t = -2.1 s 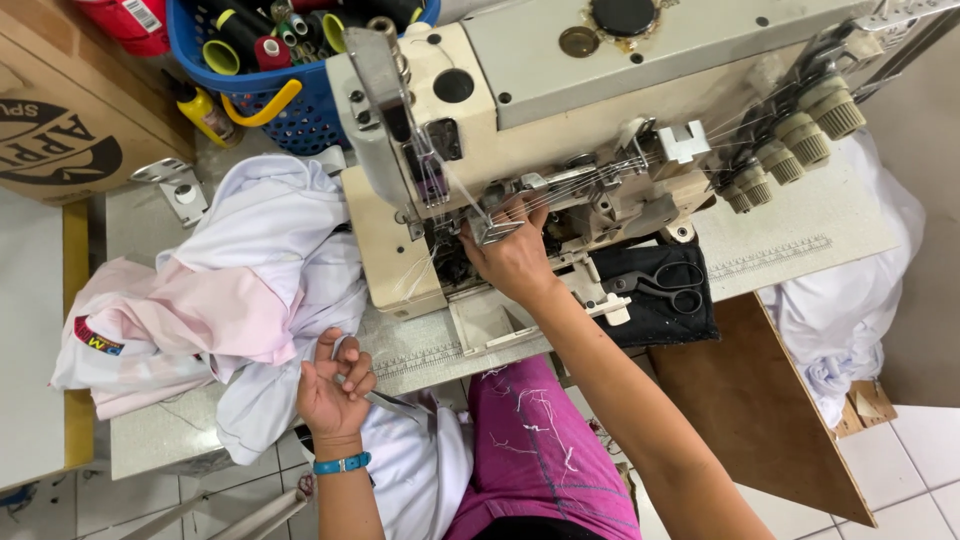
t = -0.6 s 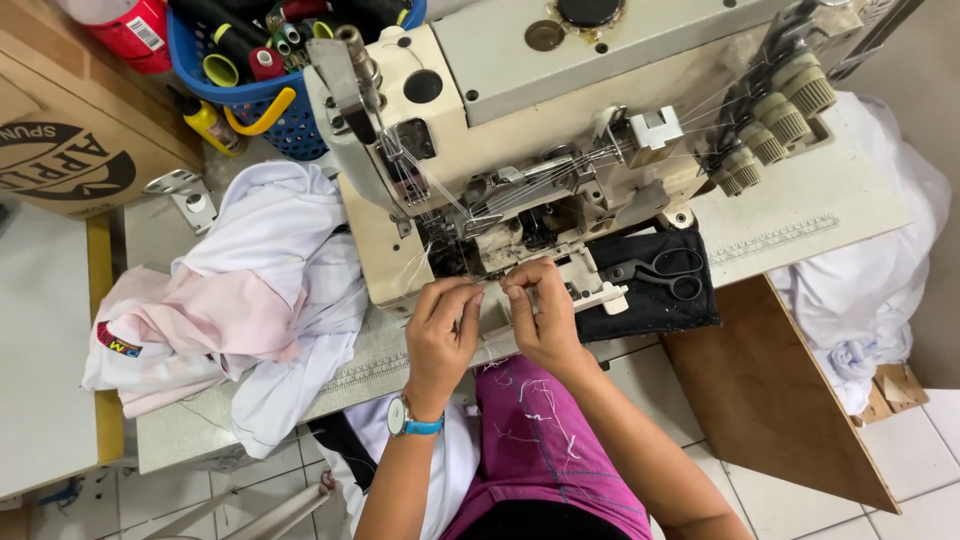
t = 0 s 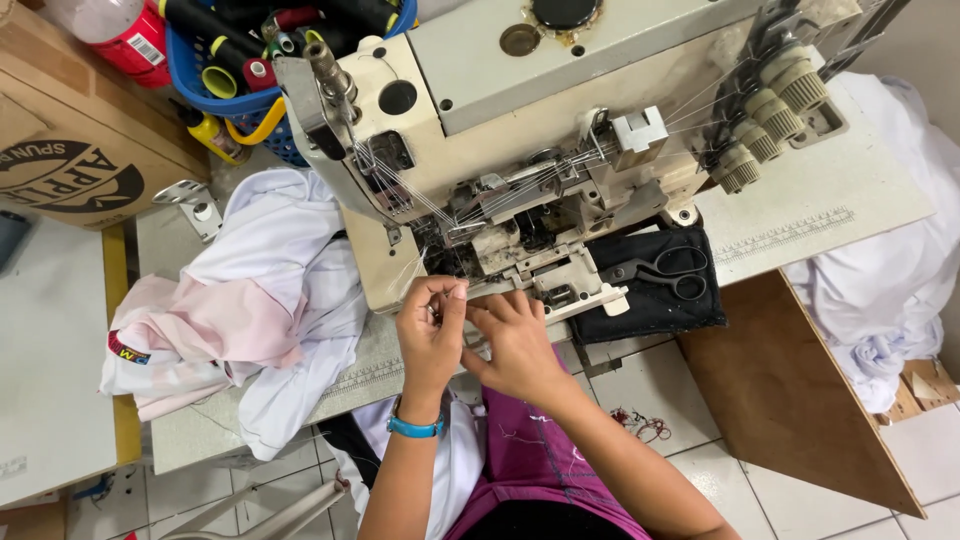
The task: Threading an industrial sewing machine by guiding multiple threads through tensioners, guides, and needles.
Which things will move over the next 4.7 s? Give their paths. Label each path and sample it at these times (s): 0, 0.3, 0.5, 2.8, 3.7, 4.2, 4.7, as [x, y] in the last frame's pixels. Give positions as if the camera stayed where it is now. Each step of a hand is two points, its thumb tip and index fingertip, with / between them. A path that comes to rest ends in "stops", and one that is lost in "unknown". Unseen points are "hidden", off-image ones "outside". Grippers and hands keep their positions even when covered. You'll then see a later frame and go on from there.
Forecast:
metal tweezers: hidden hidden hidden hidden [568, 269] [576, 278] [548, 284]
white sewing thread: [462, 282] [425, 264] [427, 279] [465, 277] [500, 280] stops
left hand: [458, 286]/[463, 286] [429, 284]/[431, 285] [429, 290]/[434, 290] [468, 281]/[475, 280] [473, 274]/[480, 278] [476, 280]/[482, 283] [480, 278]/[486, 282]
right hand: [462, 349]/[468, 320] [439, 343]/[441, 336] [443, 343]/[442, 337] unknown

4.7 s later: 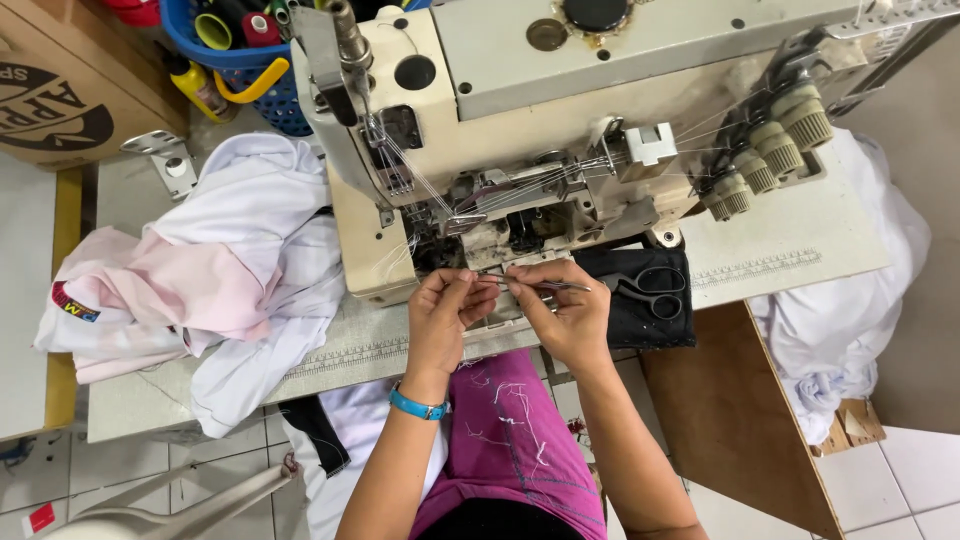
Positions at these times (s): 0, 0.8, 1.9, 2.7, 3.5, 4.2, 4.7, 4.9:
metal tweezers: [540, 283] [538, 271] [561, 282] [539, 286] [536, 285] [514, 221] [504, 220] [501, 221]
white sewing thread: [489, 276] [482, 270] [496, 276] [482, 280] [480, 281] [431, 291] [403, 304] [404, 304]
left hand: [469, 271]/[474, 276] [452, 270]/[465, 268] [472, 290]/[468, 273] [463, 284]/[467, 278] [462, 286]/[464, 280] [419, 319]/[413, 308] [378, 329]/[378, 324] [380, 329]/[380, 324]
right hand: [511, 283]/[522, 278] [508, 270]/[517, 270] [528, 281]/[542, 278] [507, 279]/[522, 280] [501, 280]/[517, 282] [485, 227]/[494, 225] [482, 235]/[484, 229] [486, 237]/[489, 236]

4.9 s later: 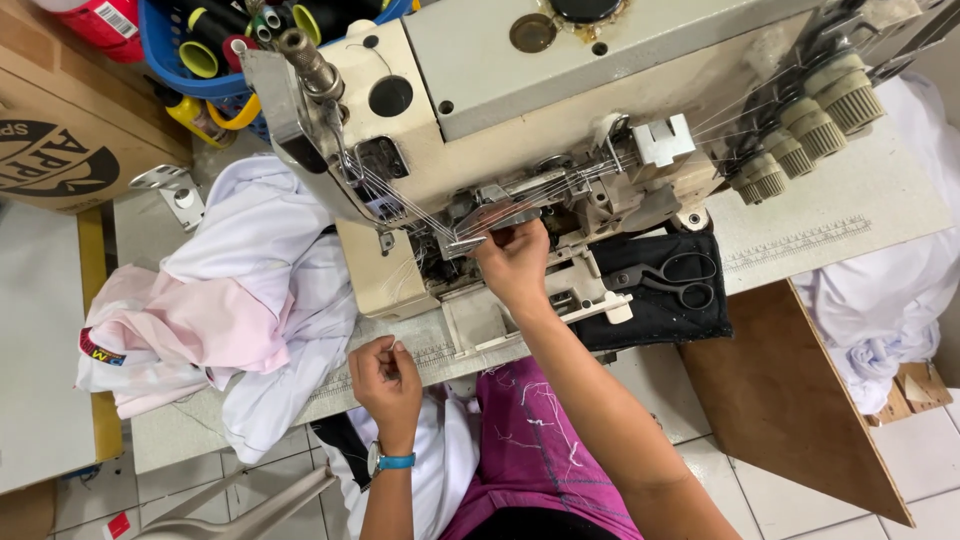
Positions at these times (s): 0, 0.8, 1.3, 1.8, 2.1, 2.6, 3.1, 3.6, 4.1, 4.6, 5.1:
right hand: [490, 240]/[492, 239] [484, 248]/[489, 233] [476, 236]/[497, 233] [473, 227]/[482, 223] [477, 235]/[504, 234] [476, 230]/[488, 229] [469, 229]/[490, 239] [473, 231]/[475, 243] [475, 234]/[493, 251] [475, 233]/[499, 256] [474, 235]/[506, 232]

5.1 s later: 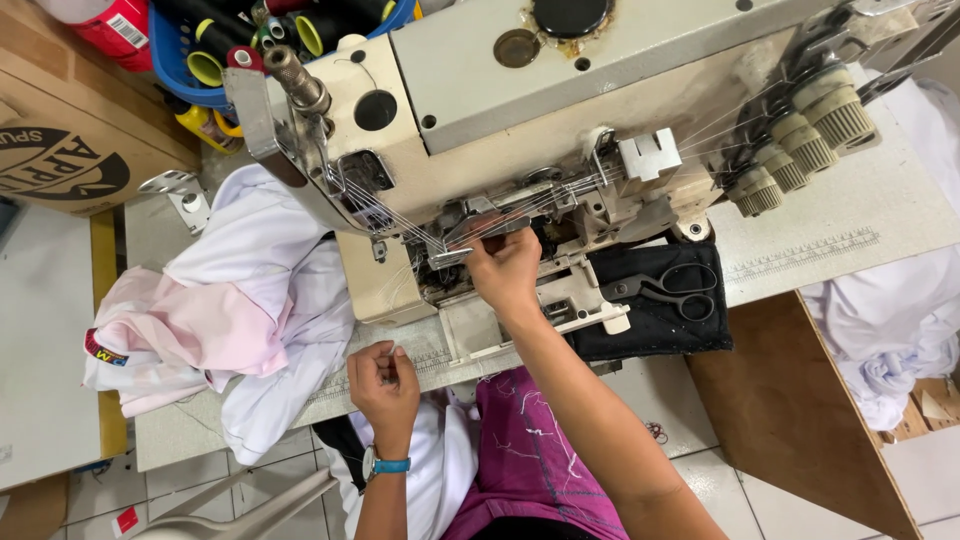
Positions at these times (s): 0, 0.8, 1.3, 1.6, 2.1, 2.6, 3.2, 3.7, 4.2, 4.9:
metal tweezers: [498, 229] [498, 229] [503, 233] [500, 233] [514, 232] [501, 234] [566, 237] [551, 269] hidden hidden
white sewing thread: [408, 327] [408, 327] [408, 328] [407, 329] [407, 329] [407, 330] [400, 329] [405, 333] [401, 339] [395, 342]
right hand: [469, 244]/[501, 242] [470, 244]/[498, 242] [475, 246]/[484, 250] [466, 242]/[468, 236] [482, 243]/[495, 239] [471, 250]/[482, 244] [534, 225]/[545, 229] [530, 255]/[522, 258] [552, 247]/[543, 229] [510, 254]/[512, 243]

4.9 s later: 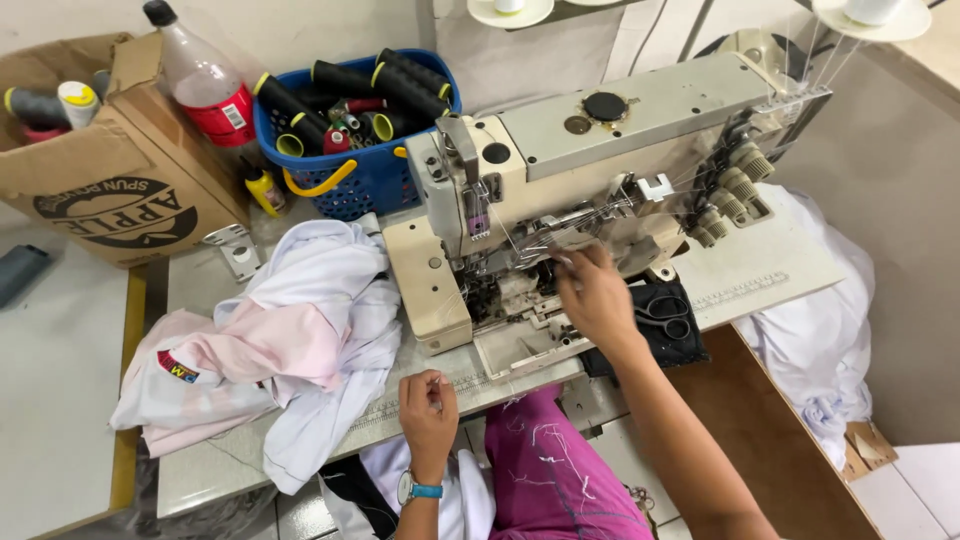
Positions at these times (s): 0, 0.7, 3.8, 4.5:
white and pink shirt: [315, 327] [315, 327] [315, 327] [343, 358]
cream hinged sewing machine cover: [535, 339] [562, 279] stops
white sewing thread: [444, 366] [441, 371] [460, 349] hidden
left hand: [442, 378]/[441, 376] [442, 380]/[443, 376] [310, 365]/[305, 342] [429, 485]/[425, 452]
right hand: [555, 276]/[553, 270] [522, 264]/[535, 275] [738, 235]/[730, 226] [448, 415]/[429, 393]

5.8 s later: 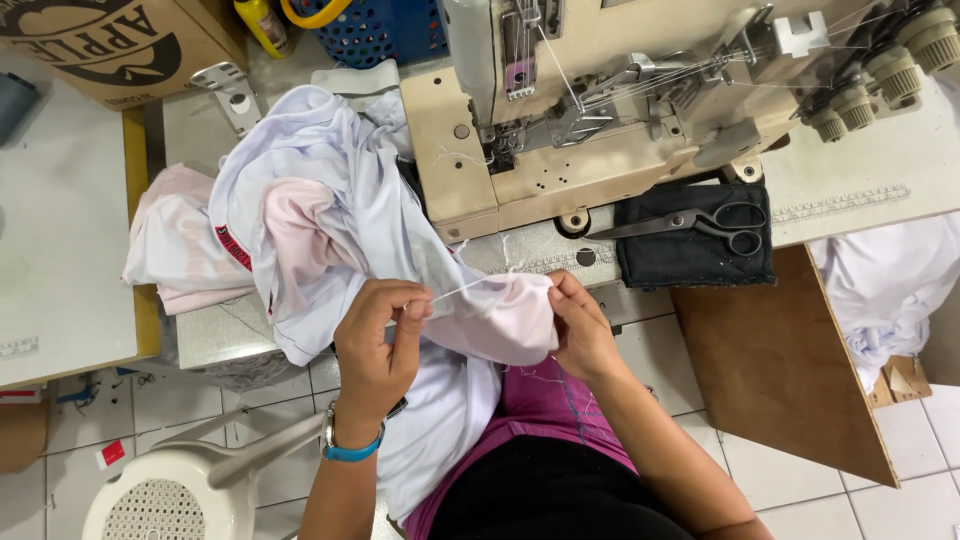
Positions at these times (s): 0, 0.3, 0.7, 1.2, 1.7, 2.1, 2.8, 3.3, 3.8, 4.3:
black scissors: [696, 222] [696, 222] [703, 227] [573, 343] [516, 350] [509, 301] [534, 320] [526, 320] [533, 331] [509, 367]
white and pink shirt: [353, 240] [342, 243] [332, 236] [326, 236] [330, 229] [330, 229] [328, 231] [329, 230] [332, 228] [324, 236]
left hand: [414, 297]/[430, 301] [394, 318]/[410, 326] [382, 346]/[377, 340] [430, 360]/[430, 360] [425, 369]/[419, 374] [420, 361]/[418, 365] [437, 315]/[440, 310] [440, 323]/[437, 328] [381, 356]/[372, 343] [421, 381]/[419, 388]
right hand: [554, 293]/[540, 297] [577, 284]/[573, 264] [627, 236]/[624, 217] [510, 353]/[514, 335] [446, 364]/[455, 344] [446, 311]/[449, 269] [488, 316]/[483, 300] [463, 320]/[469, 304] [483, 327]/[480, 317] [443, 374]/[442, 358]

